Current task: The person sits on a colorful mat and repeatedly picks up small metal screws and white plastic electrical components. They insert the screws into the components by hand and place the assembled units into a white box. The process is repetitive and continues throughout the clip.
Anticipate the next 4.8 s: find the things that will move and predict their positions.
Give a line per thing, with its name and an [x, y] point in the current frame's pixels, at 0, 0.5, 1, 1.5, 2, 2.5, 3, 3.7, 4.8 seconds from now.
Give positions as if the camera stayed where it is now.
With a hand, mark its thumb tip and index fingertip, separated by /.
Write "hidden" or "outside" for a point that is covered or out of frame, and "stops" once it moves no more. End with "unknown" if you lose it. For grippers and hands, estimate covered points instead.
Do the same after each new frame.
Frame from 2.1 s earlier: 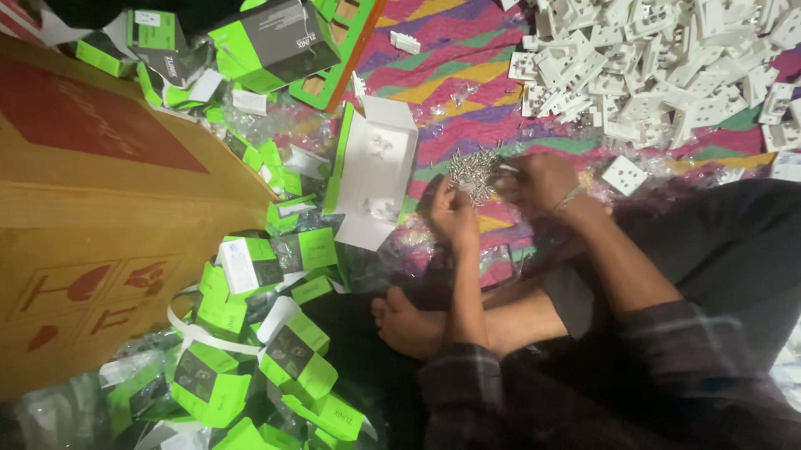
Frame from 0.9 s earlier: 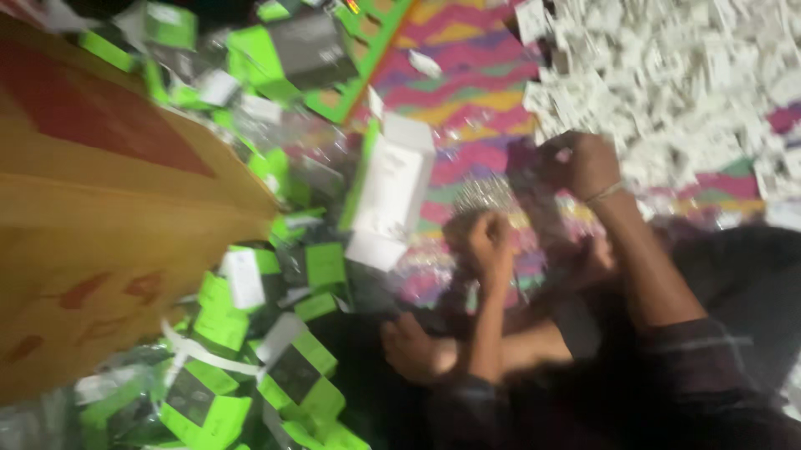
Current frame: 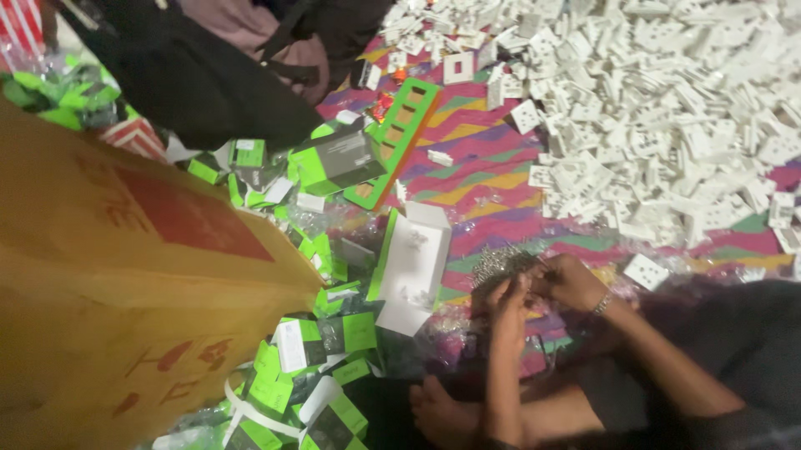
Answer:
thin metal pick tool: hidden hidden hidden hidden hidden [545, 250] [512, 280] [520, 265] hidden
left hand: [521, 278]/[532, 275] [500, 280]/[505, 281] [503, 284]/[501, 273] [512, 287]/[508, 280] [511, 282]/[518, 278] [506, 284]/[498, 277] [500, 282]/[487, 267] [499, 274]/[501, 271] [502, 277]/[504, 270]
right hand: [530, 284]/[529, 287] [523, 276]/[531, 251] [515, 301]/[516, 290] [514, 277]/[509, 276] [513, 276]/[514, 280] [539, 259]/[546, 258] [509, 294]/[498, 276] [510, 273]/[519, 284] [623, 251]/[632, 237]

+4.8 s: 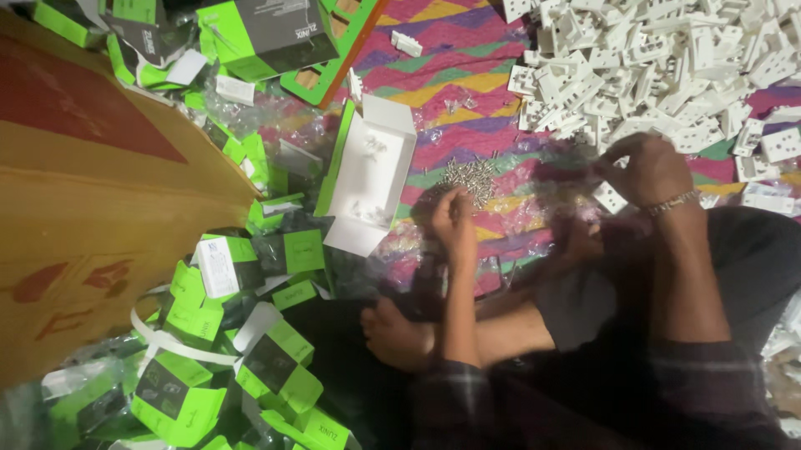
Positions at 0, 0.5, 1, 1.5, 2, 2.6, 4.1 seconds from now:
left hand: [464, 195]/[466, 188] [482, 196]/[484, 188] [484, 194]/[485, 187] [483, 191]/[481, 187] [490, 202]/[493, 196] [477, 197]/[473, 190] [500, 218]/[503, 212]
right hand: [593, 172]/[604, 157] [454, 93]/[466, 91] [508, 155]/[509, 134] [467, 104]/[475, 108] [498, 198]/[504, 198] [483, 219]/[488, 211] [511, 158]/[507, 174]

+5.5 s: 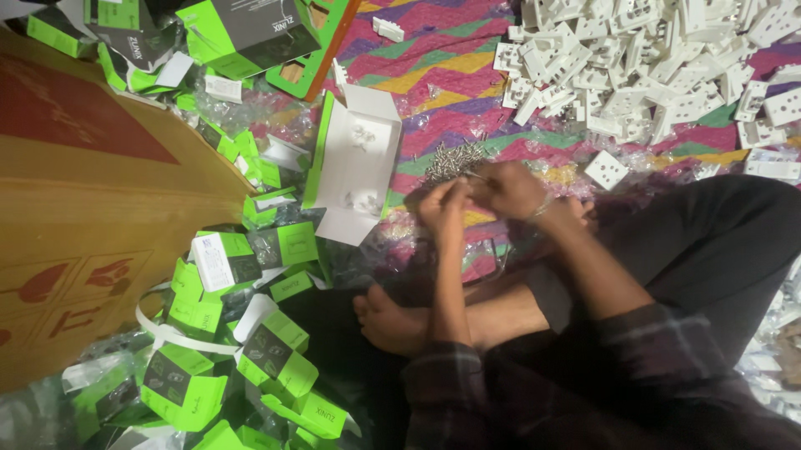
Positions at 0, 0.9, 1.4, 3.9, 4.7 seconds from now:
thin metal pick tool: [473, 176] [481, 162] [485, 154] hidden hidden
left hand: [464, 184]/[464, 181] [471, 179]/[475, 177] [477, 183]/[482, 170] [448, 177]/[452, 170] [479, 195]/[478, 190]
right hand: [469, 192]/[471, 187] [433, 77]/[443, 77] [482, 179]/[481, 183] [453, 169]/[456, 185] [521, 106]/[516, 119]

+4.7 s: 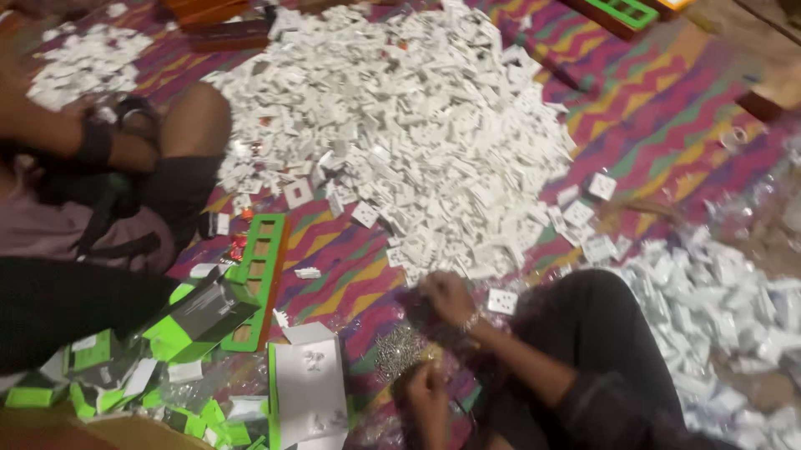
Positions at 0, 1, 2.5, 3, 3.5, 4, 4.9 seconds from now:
left hand: [431, 362]/[428, 357] [397, 360]/[401, 360] [401, 357]/[400, 353] [397, 358]/[397, 353] [406, 353]/[403, 347] [404, 353]/[403, 350] [411, 350]/[406, 341]
right hand: [421, 284]/[424, 293] [407, 367]/[400, 361] [403, 358]/[402, 358] [404, 347]/[412, 348] [412, 343]/[419, 350] [415, 343]/[418, 348] [415, 342]/[414, 345]

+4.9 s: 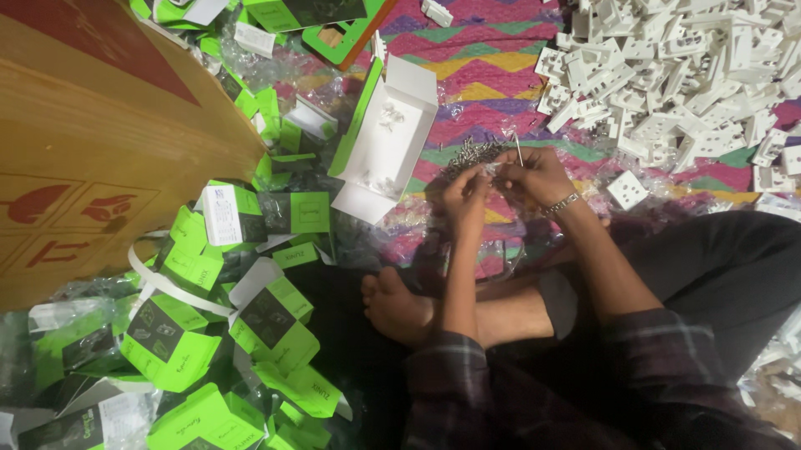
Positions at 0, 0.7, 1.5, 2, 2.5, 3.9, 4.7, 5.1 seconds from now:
open white and green carton: [387, 136] [387, 136] [384, 126] [370, 136] [378, 131] [377, 141] stops
thin metal pick tool: [518, 150] [540, 140] hidden hidden hidden [499, 179] [509, 174] [513, 172]
small clear screw packet: [491, 169] [514, 160] hidden hidden hidden hidden hidden hidden
bunch of clear screw packets: [378, 181] [378, 181] hidden hidden [365, 153] [488, 201] [492, 200] [495, 201]
left hand: [486, 174]/[484, 163] [478, 172]/[479, 172] [397, 174]/[396, 166] [386, 179]/[388, 176] [352, 149]/[345, 143] [482, 180]/[484, 181] [492, 178]/[496, 177] [501, 183]/[501, 178]
right hand: [501, 169]/[498, 171] [524, 149]/[520, 151] [607, 148]/[595, 145] [576, 159]/[568, 157] [567, 160]/[564, 165] [496, 190]/[498, 193] [501, 186]/[503, 180] [510, 182]/[508, 175]

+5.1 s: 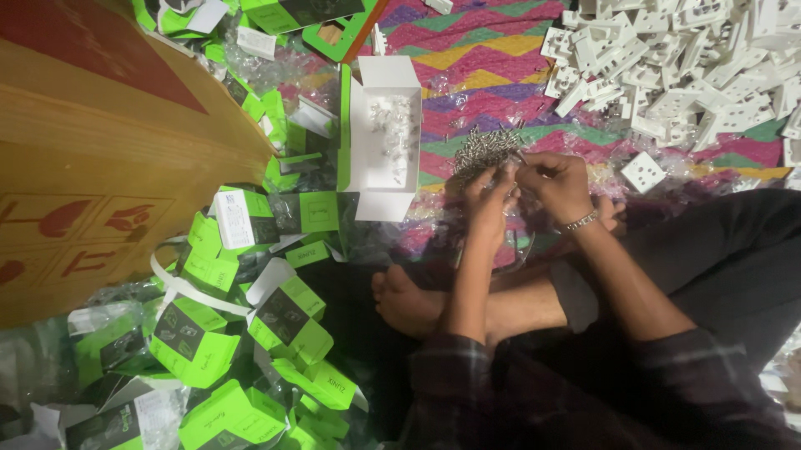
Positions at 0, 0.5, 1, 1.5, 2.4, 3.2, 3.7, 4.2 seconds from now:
thin metal pick tool: [522, 159] [520, 155] [519, 152] [512, 169] hidden hidden [518, 138] [497, 156]
left hand: [511, 171]/[510, 166] [507, 169]/[508, 163] [512, 169]/[515, 167] [501, 164]/[503, 160] [511, 176]/[502, 164] [522, 181]/[522, 181] [480, 158]/[480, 185] [482, 160]/[488, 171]
right hand: [519, 170]/[517, 162] [524, 163]/[521, 162] [520, 166]/[518, 173] [519, 182]/[515, 172] [510, 172]/[504, 169] [544, 124]/[538, 131] [506, 150]/[508, 159] [492, 165]/[491, 166]

